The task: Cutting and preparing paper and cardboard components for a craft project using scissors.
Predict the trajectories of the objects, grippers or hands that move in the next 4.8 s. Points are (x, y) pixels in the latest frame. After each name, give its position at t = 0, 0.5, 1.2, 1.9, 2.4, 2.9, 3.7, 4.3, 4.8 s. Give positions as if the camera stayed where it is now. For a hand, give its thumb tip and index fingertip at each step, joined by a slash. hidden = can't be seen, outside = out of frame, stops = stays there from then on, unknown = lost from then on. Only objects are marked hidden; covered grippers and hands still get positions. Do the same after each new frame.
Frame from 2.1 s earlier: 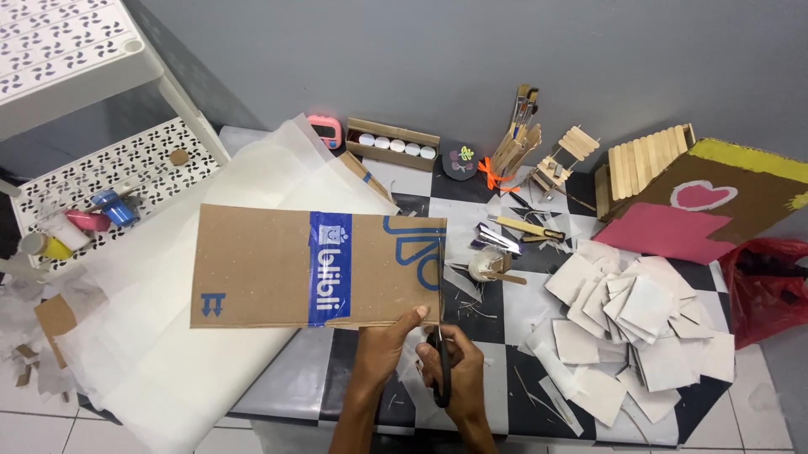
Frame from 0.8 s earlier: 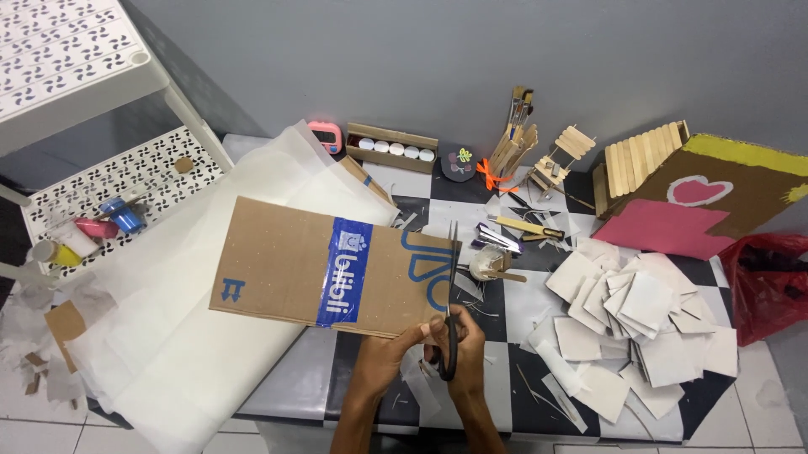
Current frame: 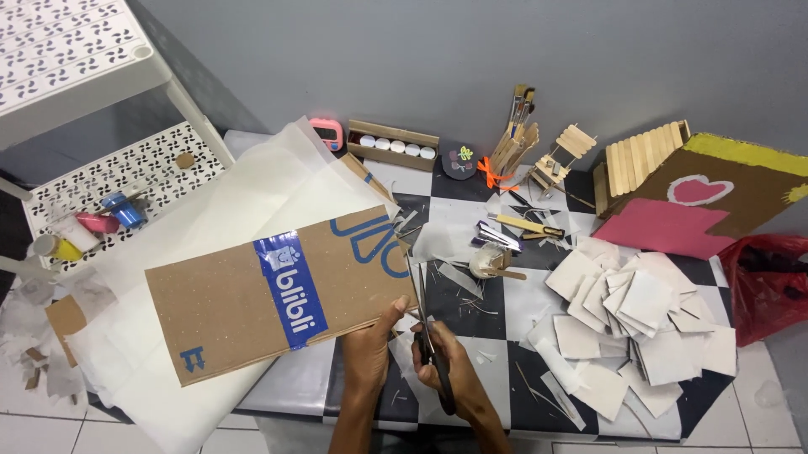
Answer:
brown cardboard piece with blue blibli tape: (280, 293) (280, 293) (320, 280) (214, 290) (267, 259) (249, 257) (328, 237) (421, 234) (407, 245)
black-handled scissors: (428, 338) (426, 334) (442, 318) (452, 274) (415, 308) stops
folded stack of white translucent paper: (208, 246) (208, 246) (208, 246) (208, 246) (208, 246) (208, 246) (208, 246) (208, 246) (214, 280)
left hand: (403, 302)/(387, 283) (406, 298)/(389, 279) (429, 295)/(417, 279) (349, 287)/(315, 264) (337, 299)/(325, 276) (326, 295)/(310, 271) (376, 315)/(371, 291) (309, 304)/(286, 262) (256, 284)/(252, 268)
right hand: (415, 363)/(406, 334) (415, 370)/(410, 336) (428, 347)/(431, 330) (447, 316)/(468, 282) (401, 270)/(408, 252) (388, 252)/(402, 246) (433, 231)/(424, 224) (459, 262)/(471, 243) (418, 285)/(429, 253)

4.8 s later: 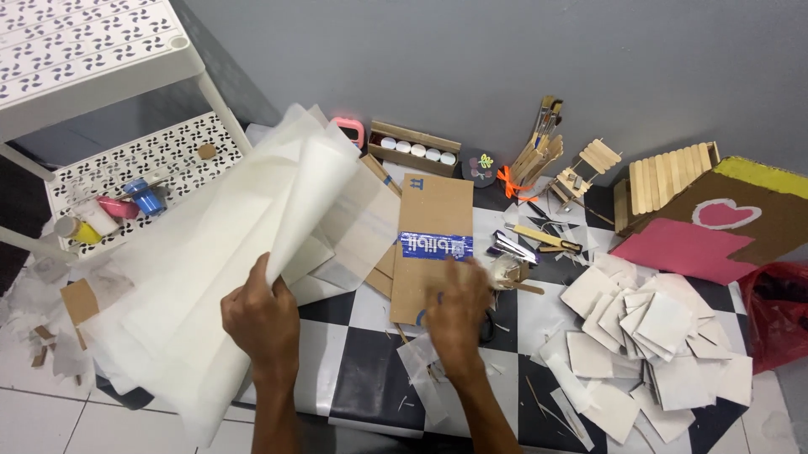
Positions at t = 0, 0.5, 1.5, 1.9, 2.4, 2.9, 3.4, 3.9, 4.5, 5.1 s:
folded stack of white translucent paper: (234, 271) (217, 238) (228, 236) (232, 241) (232, 242) (230, 243) (233, 240) (232, 247) (231, 248) (221, 247)
single white translucent paper sheet: (360, 227) (360, 227) (360, 196) (396, 183) (361, 207) (358, 214) (358, 214) (358, 214) (354, 219) (355, 194)
left hand: (272, 278)/(269, 261) (249, 284)/(241, 263) (237, 282)/(227, 255) (248, 274)/(239, 257) (246, 272)/(233, 255) (243, 281)/(237, 254) (250, 280)/(244, 252) (302, 301)/(299, 254) (270, 296)/(269, 258) (250, 306)/(245, 258)
right hand: (431, 289)/(445, 258) (311, 266)/(331, 227) (412, 204)/(407, 199) (458, 192)/(477, 178) (419, 228)/(419, 232) (339, 342)/(316, 324) (310, 298)/(324, 248) (327, 280)/(311, 276) (361, 246)/(376, 217) (403, 201)/(403, 196)

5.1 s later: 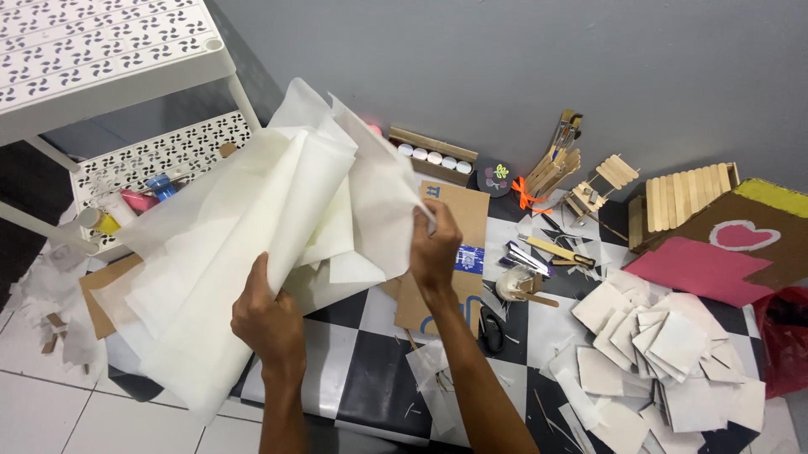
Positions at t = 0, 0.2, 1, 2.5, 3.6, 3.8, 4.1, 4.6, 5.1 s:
black-handled scissors: (489, 328) (489, 328) (489, 328) (489, 328) (489, 328) (489, 328) (481, 341) (505, 363) (510, 394)
folded stack of white translucent paper: (240, 246) (242, 246) (255, 263) (227, 274) stops
single white translucent paper sheet: (383, 202) (413, 184) (594, 158) (531, 233) (340, 246) (350, 243) (340, 248) (299, 264) (299, 265)
left hand: (262, 305)/(260, 258) (263, 302)/(262, 257) (339, 290)/(314, 258) (322, 274)/(342, 261) (293, 321)/(271, 297) (307, 320)/(284, 301) (297, 314)/(302, 295) (247, 301)/(261, 289) (213, 299)/(216, 280)
right hand: (418, 209)/(418, 204) (462, 197)/(460, 194) (690, 249)/(709, 251) (602, 236)/(592, 226) (463, 333)/(469, 317) (465, 341)/(483, 315) (470, 344)/(492, 302) (486, 381)/(495, 338) (499, 435)/(487, 391)

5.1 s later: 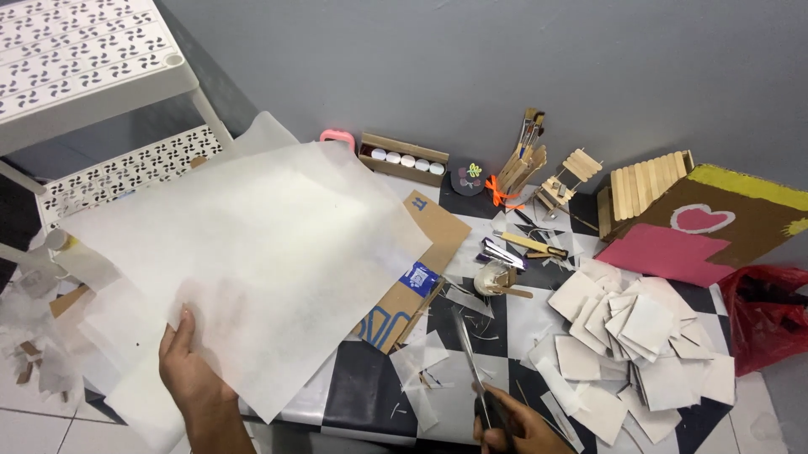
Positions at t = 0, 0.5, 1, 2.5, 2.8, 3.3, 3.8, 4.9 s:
black-handled scissors: (477, 378) (438, 308) (431, 341) stops
single white translucent paper sheet: (259, 265) (263, 265) (267, 263) (379, 294) (397, 333) (425, 317) (432, 301) (440, 284)
left hand: (189, 311)/(191, 293) (209, 307)/(211, 282) (209, 308)/(208, 280) (359, 341)/(375, 290) (361, 362)/(396, 312) (341, 326)/(342, 290) (339, 294)/(319, 251) (348, 247)/(342, 226)
right hand: (483, 425)/(470, 384) (433, 339)/(445, 323) (403, 243)/(413, 216) (426, 320)/(430, 288) (461, 309)/(450, 295) (511, 300)/(528, 266) (526, 286)/(539, 277) (554, 269)/(553, 262)

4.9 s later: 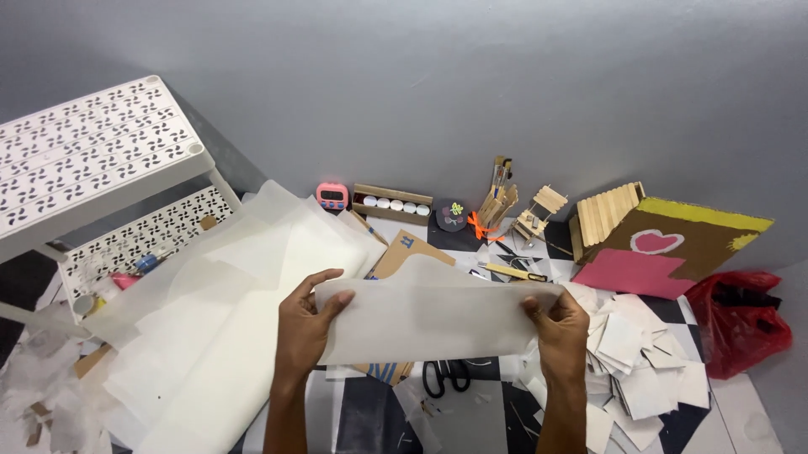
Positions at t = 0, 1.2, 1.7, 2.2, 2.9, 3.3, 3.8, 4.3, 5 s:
black-handled scissors: (444, 371) (444, 371) (444, 371) (444, 371) (444, 371) (435, 341) (468, 349) (439, 384) (470, 338)
single white translucent paper sheet: (432, 318) (414, 320) (402, 298) (388, 236) (342, 296) (344, 278) (334, 248) (314, 258) (340, 249)
left hand: (350, 292)/(344, 274) (310, 281)/(301, 288) (294, 261)/(282, 269) (244, 222)/(264, 216) (342, 333)/(327, 316) (362, 303)/(336, 278) (322, 263)/(294, 233) (320, 267)/(294, 239) (326, 289)/(302, 255)
right hand: (528, 297)/(528, 289) (524, 268)/(527, 277) (501, 282)/(523, 251) (431, 278)/(436, 276) (375, 380)/(375, 386) (434, 375)/(444, 348) (470, 392)/(457, 352) (485, 416)/(431, 398) (505, 380)/(456, 355)

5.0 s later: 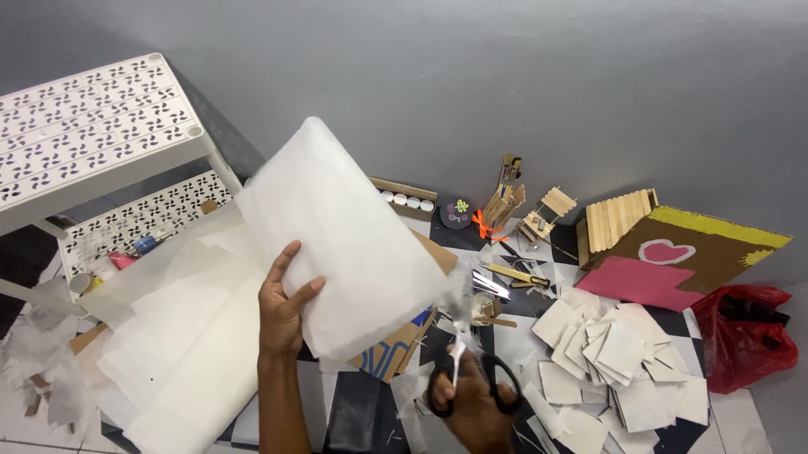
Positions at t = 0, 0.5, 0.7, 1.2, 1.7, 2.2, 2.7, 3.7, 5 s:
black-handled scissors: (465, 343) (453, 362) (461, 362) (433, 382) (418, 397) (437, 422) (469, 404) (474, 392) (413, 314)
single white translucent paper sheet: (338, 240) (357, 259) (358, 260) (373, 268) (376, 271) (384, 281) (395, 289) (407, 290) (303, 291)
left hand: (322, 280)/(300, 243) (337, 295)/(321, 256) (342, 298)/(320, 255) (361, 305)/(343, 277) (376, 361)/(375, 328) (412, 347)/(397, 321) (443, 353)/(433, 334) (443, 371)/(429, 344) (257, 302)/(239, 282)
right hand: (499, 385)/(450, 355) (489, 414)/(448, 369) (490, 422)/(452, 372) (453, 442)/(431, 382) outside/(423, 395) outside/(427, 407) (459, 450)/(445, 404) (469, 409)/(450, 400) (412, 332)/(424, 309)

